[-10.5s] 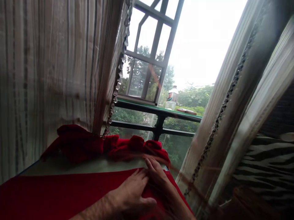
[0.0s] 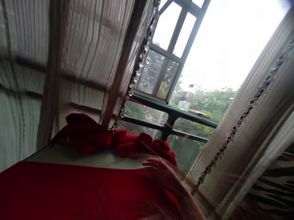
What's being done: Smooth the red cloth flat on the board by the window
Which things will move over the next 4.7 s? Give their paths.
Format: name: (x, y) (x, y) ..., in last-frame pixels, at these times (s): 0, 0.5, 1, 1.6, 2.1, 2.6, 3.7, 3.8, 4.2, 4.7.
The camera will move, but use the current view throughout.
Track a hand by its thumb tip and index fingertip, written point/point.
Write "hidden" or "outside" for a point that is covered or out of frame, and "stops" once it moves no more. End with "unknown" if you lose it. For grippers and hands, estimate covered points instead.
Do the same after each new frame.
flat red cloth: (92, 193) (92, 193) (101, 191) (114, 191) (110, 186) (111, 189) (111, 195) (110, 194) (115, 191) (116, 185)
right hand: (158, 159)/(147, 162) (159, 157)/(151, 158) (158, 155)/(153, 157) (156, 155)/(151, 157) (159, 155)/(150, 154) (158, 157)/(150, 154) (150, 158)/(144, 157) (147, 159)/(142, 158) (140, 169)/(137, 165) (142, 170)/(138, 166)

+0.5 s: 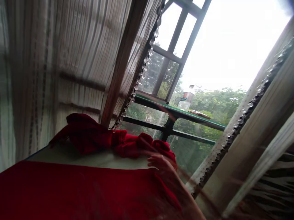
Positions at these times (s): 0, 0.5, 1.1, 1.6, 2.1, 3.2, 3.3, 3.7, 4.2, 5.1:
flat red cloth: (92, 193) (100, 191) (112, 191) (108, 185) (108, 188) (109, 194) (108, 193) (113, 190) (114, 184) (102, 195)
right hand: (159, 157)/(151, 158) (158, 155)/(153, 158) (156, 155)/(151, 158) (159, 156)/(150, 154) (158, 157)/(150, 155) (150, 159)/(144, 157) (147, 160)/(142, 158) (140, 169)/(137, 165) (142, 170)/(138, 166) (142, 172)/(138, 166)

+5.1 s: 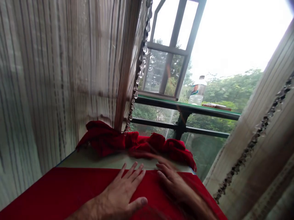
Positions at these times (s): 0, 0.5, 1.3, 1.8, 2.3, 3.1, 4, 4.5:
left hand: (146, 204)/(148, 174) outside/(157, 193) (131, 173)/(136, 163) unknown
right hand: (158, 172)/(154, 167) (158, 175)/(155, 167) (171, 162)/(165, 158) (176, 161)/(170, 156) (175, 160)/(169, 158) (146, 165)/(141, 169) (144, 175)/(139, 174) (142, 174)/(138, 175)

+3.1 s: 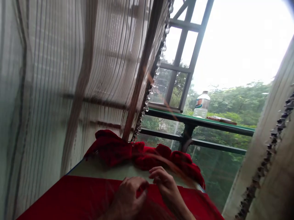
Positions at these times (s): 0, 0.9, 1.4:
left hand: (146, 191)/(151, 188) (153, 185)/(149, 193) (149, 183)/(149, 189)
right hand: (154, 177)/(150, 180) (153, 187)/(148, 186) (152, 186)/(148, 187)

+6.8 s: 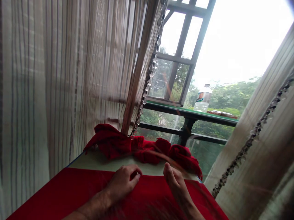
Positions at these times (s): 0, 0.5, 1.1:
right hand: (166, 164)/(167, 179) (164, 169)/(161, 163) (163, 170)/(159, 167)

